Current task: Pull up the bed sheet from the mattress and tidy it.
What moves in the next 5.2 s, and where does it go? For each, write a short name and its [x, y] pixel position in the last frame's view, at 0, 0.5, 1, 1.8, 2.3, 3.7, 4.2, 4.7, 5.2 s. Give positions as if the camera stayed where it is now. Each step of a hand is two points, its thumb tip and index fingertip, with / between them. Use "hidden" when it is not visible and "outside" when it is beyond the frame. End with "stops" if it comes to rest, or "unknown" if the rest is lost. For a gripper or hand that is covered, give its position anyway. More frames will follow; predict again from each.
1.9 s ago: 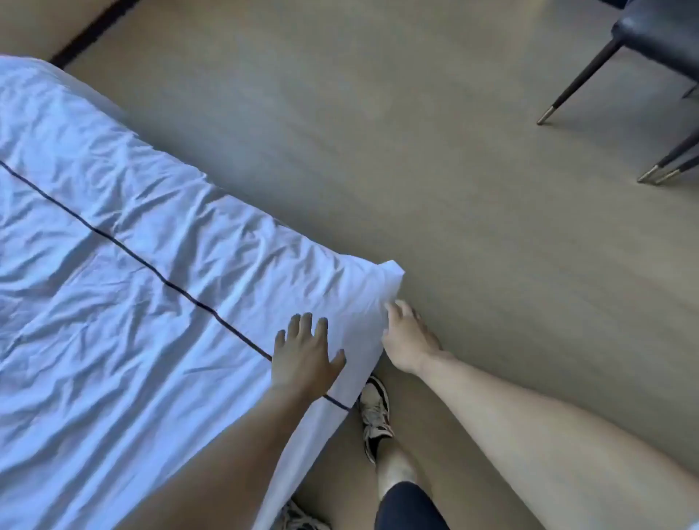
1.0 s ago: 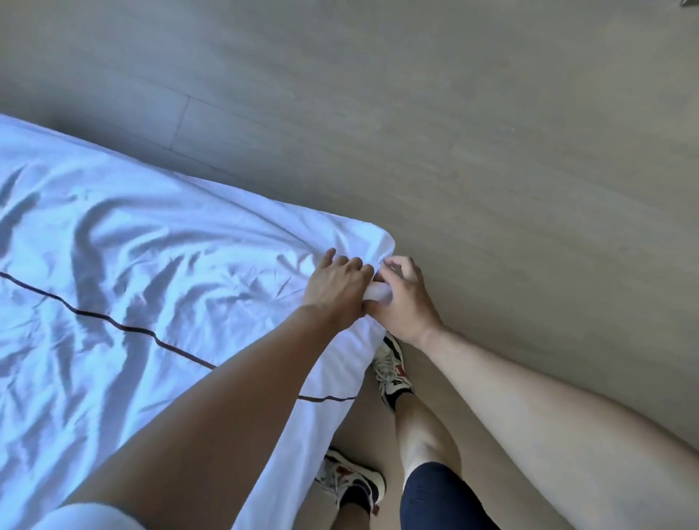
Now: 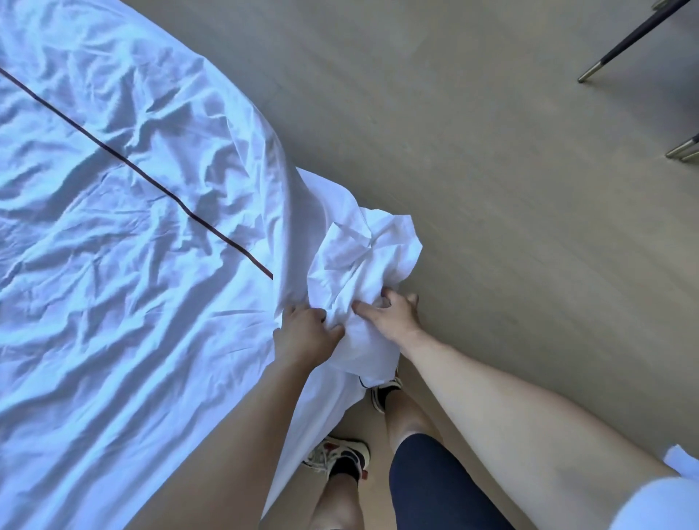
white duvet with dark stripe: [147, 251] [132, 230] outside outside outside outside outside outside outside
left hand: [340, 325]/[319, 334] [320, 309]/[280, 316] [201, 364]/[207, 341] outside outside outside outside outside outside
right hand: [351, 305]/[372, 298] [301, 393]/[312, 379] [199, 261]/[175, 303] [176, 460]/[207, 452] outside/[101, 521] outside outside outside outside

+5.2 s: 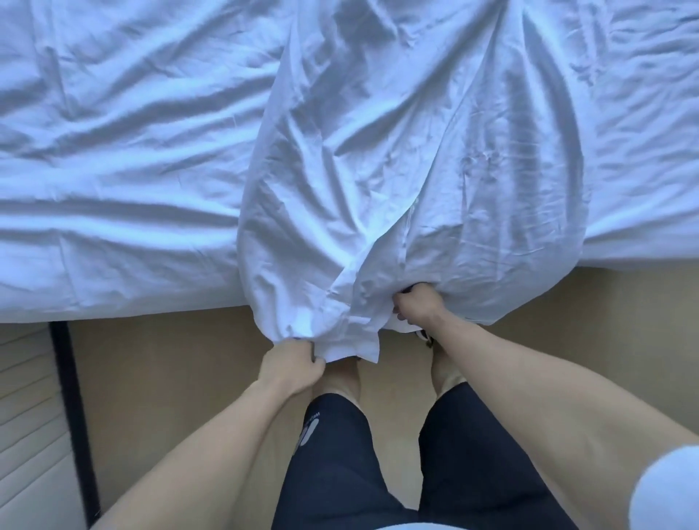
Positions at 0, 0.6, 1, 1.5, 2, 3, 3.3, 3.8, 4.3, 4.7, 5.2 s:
white duvet with dark stripe: [306, 164] outside outside outside outside outside outside outside outside outside outside
left hand: [318, 354]/[308, 362] [393, 89]/[356, 49] outside outside outside outside outside outside outside outside outside
right hand: [400, 300]/[400, 313] [510, 39]/[512, 40] outside outside outside outside outside outside outside outside outside

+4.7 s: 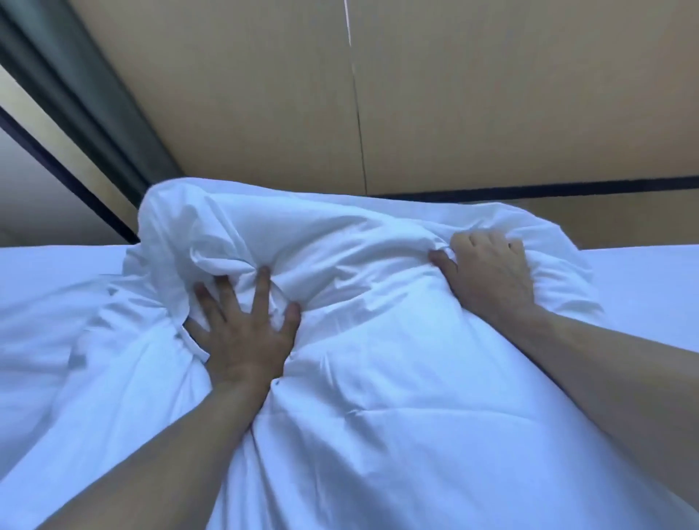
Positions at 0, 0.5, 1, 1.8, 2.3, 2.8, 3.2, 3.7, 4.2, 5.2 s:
white duvet with dark stripe: [349, 372] [383, 392] [404, 372] [335, 454] outside hidden hidden hidden hidden outside
left hand: [291, 304]/[264, 276] [348, 297]/[314, 250] [350, 283]/[320, 248] outside/[316, 426] unknown
right hand: [440, 245]/[460, 247] [542, 230]/[557, 239] [528, 241]/[538, 261] [451, 309]/[455, 270] outside unknown

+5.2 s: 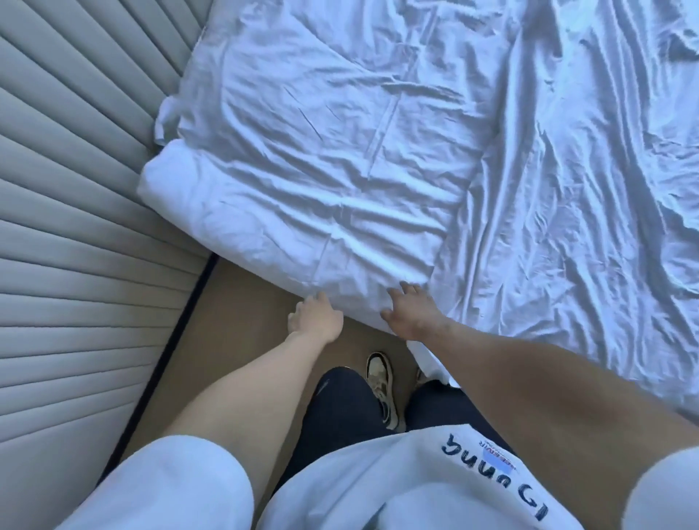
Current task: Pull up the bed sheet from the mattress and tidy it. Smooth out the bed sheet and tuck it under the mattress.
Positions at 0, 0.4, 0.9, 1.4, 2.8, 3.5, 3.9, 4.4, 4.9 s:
white duvet with dark stripe: [448, 164] [448, 164] [287, 107] [321, 96] [607, 166] outside [636, 294] [635, 315] [595, 302]
left hand: [333, 309]/[322, 299] [225, 259]/[216, 255] [175, 204]/[163, 191] [240, 229]/[250, 212] [564, 340]/[565, 348] outside outside/[642, 495] [629, 490]/[595, 462] [451, 427]/[448, 438]
right hand: [384, 308]/[390, 288] [278, 248]/[289, 234] [184, 204]/[199, 189] [237, 191]/[241, 192] [569, 312]/[575, 309] outside outside/[682, 493] [662, 474]/[647, 461] [514, 430]/[507, 413]

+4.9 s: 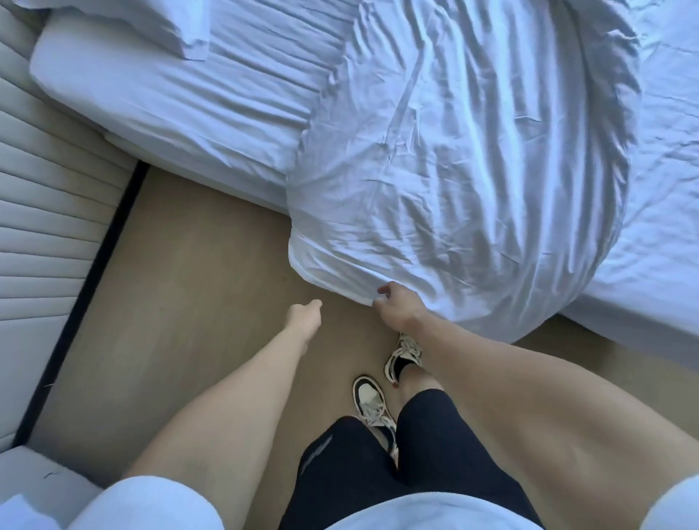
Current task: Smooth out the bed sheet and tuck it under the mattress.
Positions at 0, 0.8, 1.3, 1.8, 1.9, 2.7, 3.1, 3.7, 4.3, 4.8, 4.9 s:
white duvet with dark stripe: [464, 153] [366, 176] [397, 198] [389, 198] [393, 198] [451, 182] [472, 111] outside outside outside outside
left hand: [316, 298]/[318, 314] [278, 263]/[295, 260] [309, 298]/[318, 300] [266, 299]/[268, 305] [284, 278]/[276, 278] [356, 252]/[361, 234] [421, 143]/[425, 109] outside outside outside outside
right hand: [374, 297]/[377, 286] [306, 241]/[315, 252] [303, 250]/[320, 250] [325, 270]/[327, 252] [325, 281]/[325, 255] [427, 261]/[429, 272] [472, 161]/[488, 141] [515, 6]/outside outside outside outside

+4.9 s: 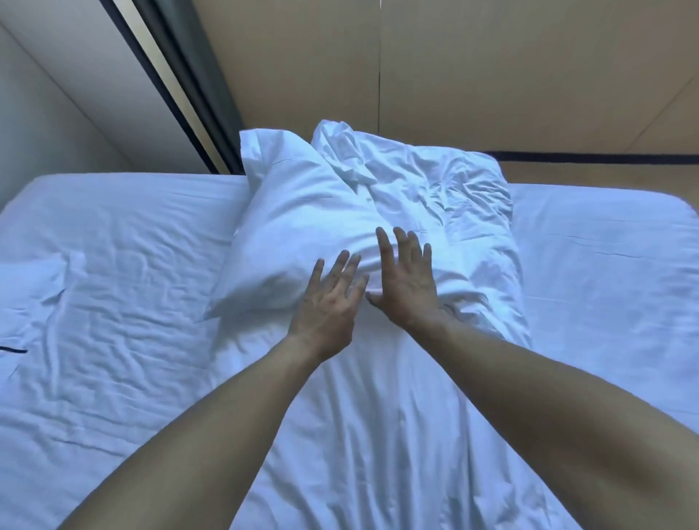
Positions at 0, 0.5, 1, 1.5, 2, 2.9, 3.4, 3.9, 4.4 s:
white duvet with dark stripe: [377, 328] [358, 329] [372, 297] [407, 274] [386, 259] [389, 231] [383, 237] [371, 264] [368, 339]
left hand: [334, 312]/[359, 275] [273, 333]/[241, 292] [297, 232]/[281, 233] [390, 204]/[372, 181] [375, 235]/[356, 199] [367, 170]/[356, 174] [369, 168]/[355, 167] [363, 258]/[347, 235] [339, 353]/[323, 323]
right hand: [375, 294]/[384, 235] [341, 300]/[323, 272] [361, 226]/[367, 220] [481, 208]/[490, 187] [410, 232]/[414, 208] [425, 171]/[433, 171] [404, 231]/[408, 211] [406, 231]/[409, 211] [431, 334]/[440, 307]

